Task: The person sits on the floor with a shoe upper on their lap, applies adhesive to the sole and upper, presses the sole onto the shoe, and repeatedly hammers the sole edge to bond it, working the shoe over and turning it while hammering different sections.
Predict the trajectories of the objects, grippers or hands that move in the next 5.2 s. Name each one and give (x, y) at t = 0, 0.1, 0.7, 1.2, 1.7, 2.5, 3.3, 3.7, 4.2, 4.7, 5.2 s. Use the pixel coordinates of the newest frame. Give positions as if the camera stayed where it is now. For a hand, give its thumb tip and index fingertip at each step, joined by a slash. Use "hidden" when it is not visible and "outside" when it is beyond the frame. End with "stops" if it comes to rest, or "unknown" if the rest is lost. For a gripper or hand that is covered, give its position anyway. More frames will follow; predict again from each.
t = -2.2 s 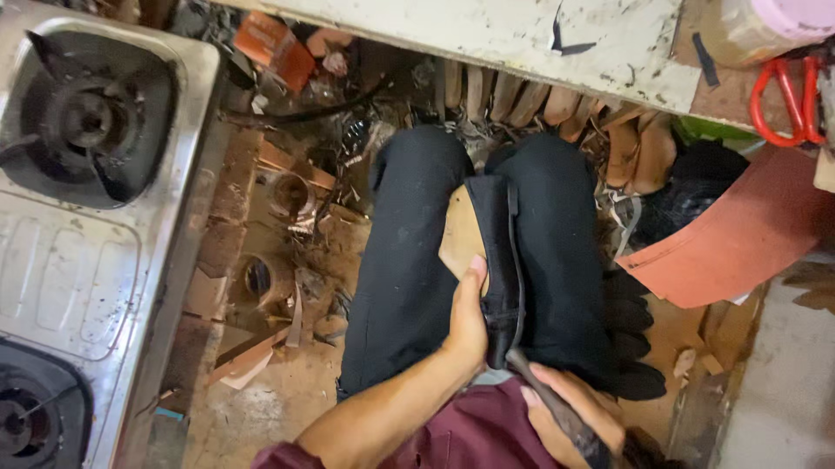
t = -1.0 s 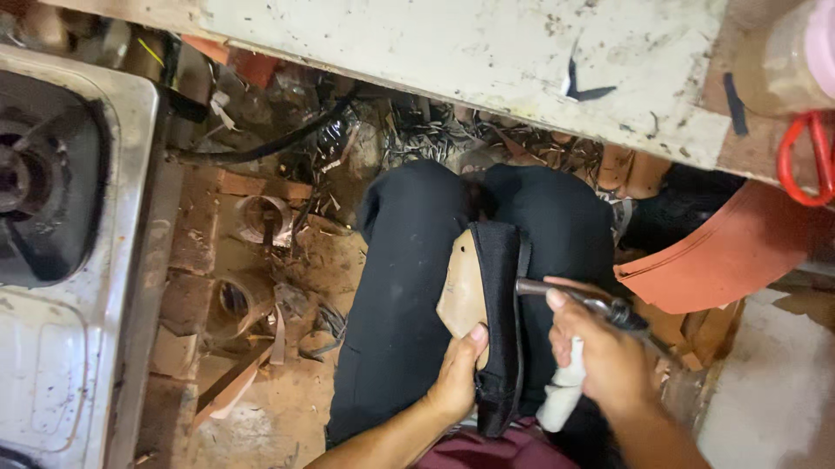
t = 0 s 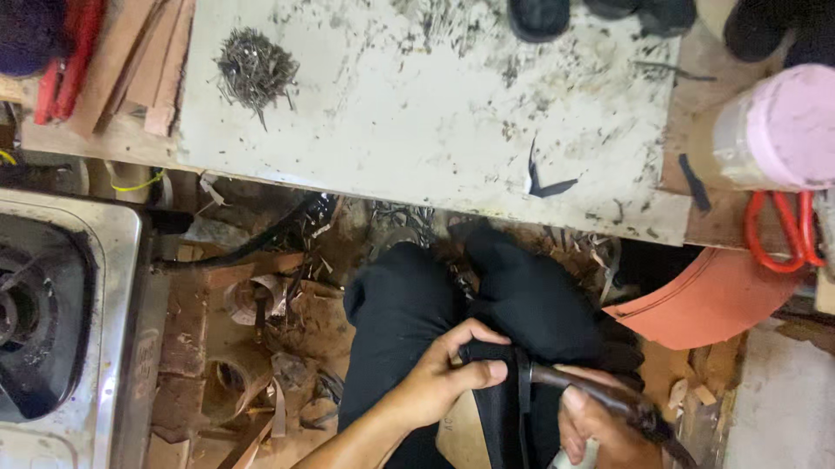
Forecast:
black flat shoe with bow on a last: (493, 410) (496, 414) outside outside outside (482, 405) (489, 417) (508, 435) (481, 353) (484, 334) (486, 325)
cobbler's hammer with white handle: (603, 414) (612, 411) outside outside outside outside (591, 429) (592, 430) (515, 393) (518, 360) outside
left hand: (497, 369)/(502, 349) (501, 371)/(504, 350) outside outside outside (469, 424)/(486, 394) (478, 441)/(490, 402) outside/(472, 443) (408, 363)/(396, 314) (424, 326)/(410, 296) (422, 319)/(412, 293)
right hand: (573, 388)/(547, 370) (563, 388)/(545, 369) outside outside outside outside (549, 398)/(563, 442) (566, 433)/(564, 405) (525, 442)/(533, 380) (530, 409)/(545, 356) outside/(616, 430)

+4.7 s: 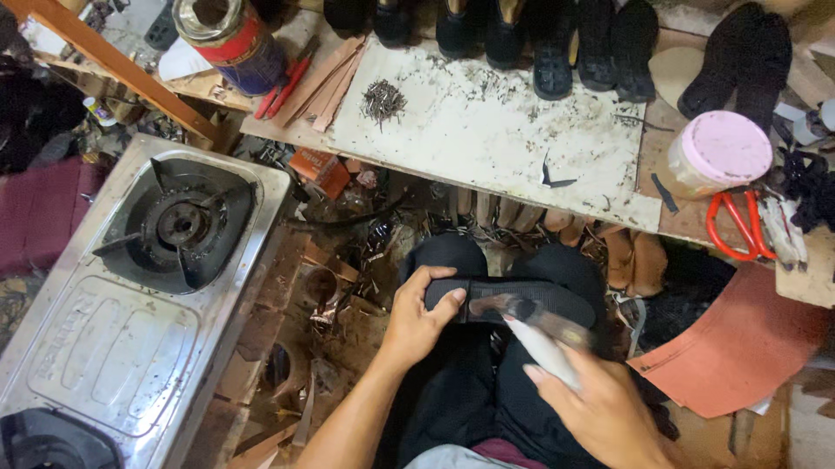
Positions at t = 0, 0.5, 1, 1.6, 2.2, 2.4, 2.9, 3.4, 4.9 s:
cobbler's hammer with white handle: (532, 339) (660, 415) (565, 355) (719, 458) (561, 339) (753, 443) (622, 360) (599, 367) (626, 208)
left hand: (461, 291)/(452, 273) (459, 290)/(453, 273) (502, 341)/(514, 256) (497, 338)/(506, 261) (496, 339)/(492, 281) (496, 336)/(491, 282) (495, 338)/(492, 272) (456, 328)/(471, 249) (468, 308)/(452, 261)
right hand: (542, 380)/(555, 337) (599, 416)/(608, 375) (556, 384)/(567, 357) (644, 459)/(655, 405) (557, 381)/(579, 376) (684, 436)/(697, 395) (601, 391)/(607, 396) (584, 393)/(599, 383) (613, 246)/(643, 211)

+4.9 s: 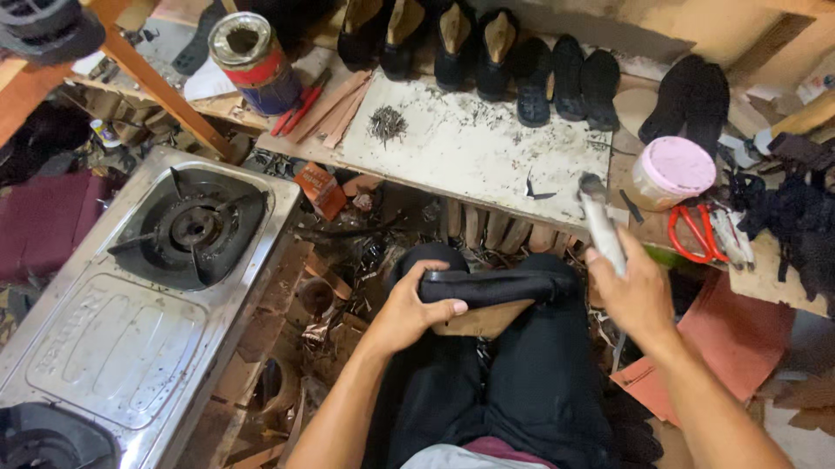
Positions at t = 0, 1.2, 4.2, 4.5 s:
black flat shoe with bow on a last: (493, 294) (519, 380) outside outside
cobbler's hammer with white handle: (599, 221) (596, 203) stops
left hand: (462, 308)/(447, 268) (474, 417)/(477, 361) outside outside
right hand: (590, 254)/(614, 224) (588, 333)/(558, 337) unknown

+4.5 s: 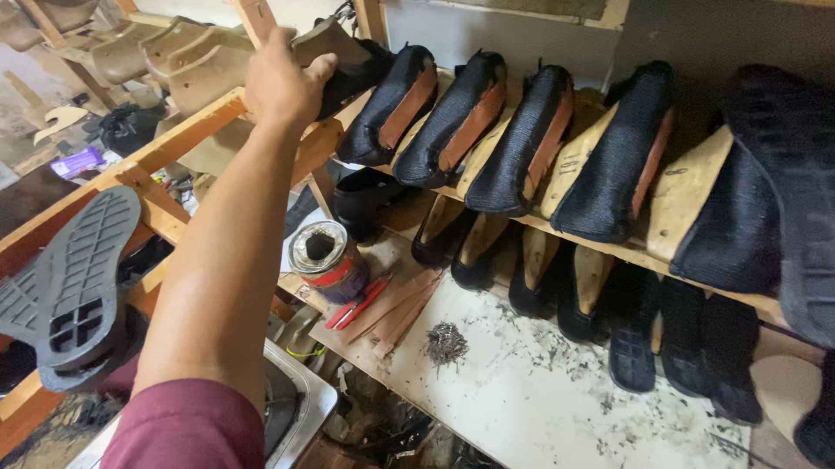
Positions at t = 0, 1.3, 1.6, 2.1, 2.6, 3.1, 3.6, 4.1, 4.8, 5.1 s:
black flat shoe with bow on a last: (339, 65) (331, 89) (331, 89) hidden hidden hidden hidden hidden hidden hidden
black lasted shoe upper with pink strip: (389, 104) (359, 189) outside outside outside outside outside outside outside outside
black rubber sole: (633, 332) (633, 332) (633, 332) (633, 332) (633, 332) (639, 326) (727, 439) outside outside outside
left hand: (347, 34)/(304, 4) (341, 262)/(315, 206) outside outside outside outside outside outside outside outside

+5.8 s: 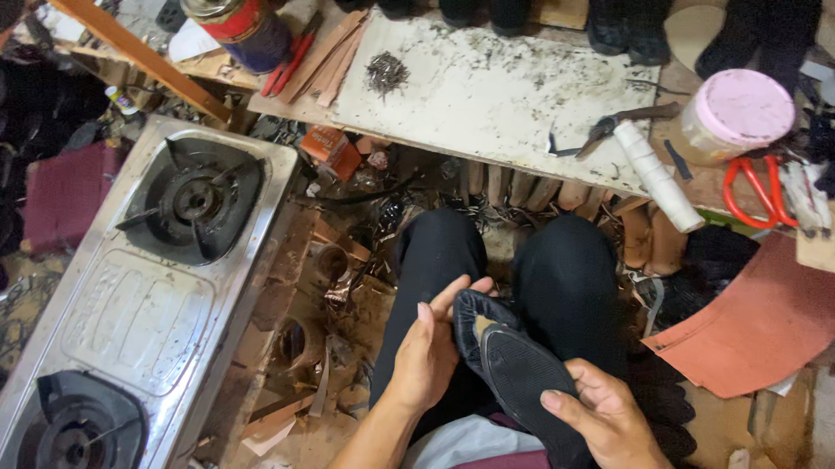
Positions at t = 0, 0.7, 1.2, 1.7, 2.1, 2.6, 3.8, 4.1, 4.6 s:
black lasted shoe upper with pink strip: (485, 339) (499, 339) (484, 367) (477, 385) (475, 388) (465, 396) (487, 374) (515, 325) (522, 316)
black rubber sole: (535, 391) (514, 381) (496, 401) (487, 411) (485, 416) (466, 421) (504, 399) (529, 346) (519, 338)
left hand: (421, 304)/(465, 277) (480, 342)/(484, 302) (450, 362)/(458, 330) (446, 392)/(443, 368) (442, 393)/(444, 374) (429, 408)/(428, 389) (441, 392)/(435, 374) (494, 387)/(485, 354) (516, 323)/(508, 302)
right hand: (551, 397)/(542, 382) (542, 393)/(532, 374) (512, 421)/(508, 407) (491, 430)/(492, 422) (485, 428)/(483, 420) (468, 428)/(481, 428) (543, 416)/(538, 369) (558, 340)/(557, 305) (540, 342)/(545, 318)

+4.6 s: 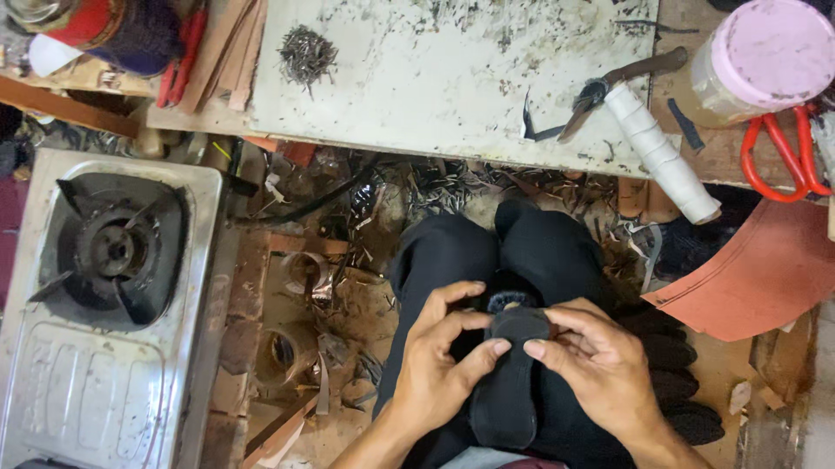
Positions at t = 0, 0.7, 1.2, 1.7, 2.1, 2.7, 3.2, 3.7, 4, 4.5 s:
black lasted shoe upper with pink strip: (511, 326) (508, 327) (504, 327) (491, 339) (491, 339) (491, 339) (491, 339) (491, 339) (491, 339) (496, 298)
black rubber sole: (508, 378) (503, 372) (503, 381) (497, 462) outside outside outside outside outside (497, 381)
left hand: (504, 347)/(493, 321) (495, 344)/(484, 325) (493, 356)/(484, 338) outside outside outside outside outside outside (483, 279)/(492, 251)
right hand: (535, 348)/(538, 319) (530, 355)/(537, 320) (530, 352)/(541, 324) outside outside outside outside outside outside (524, 361)/(534, 335)

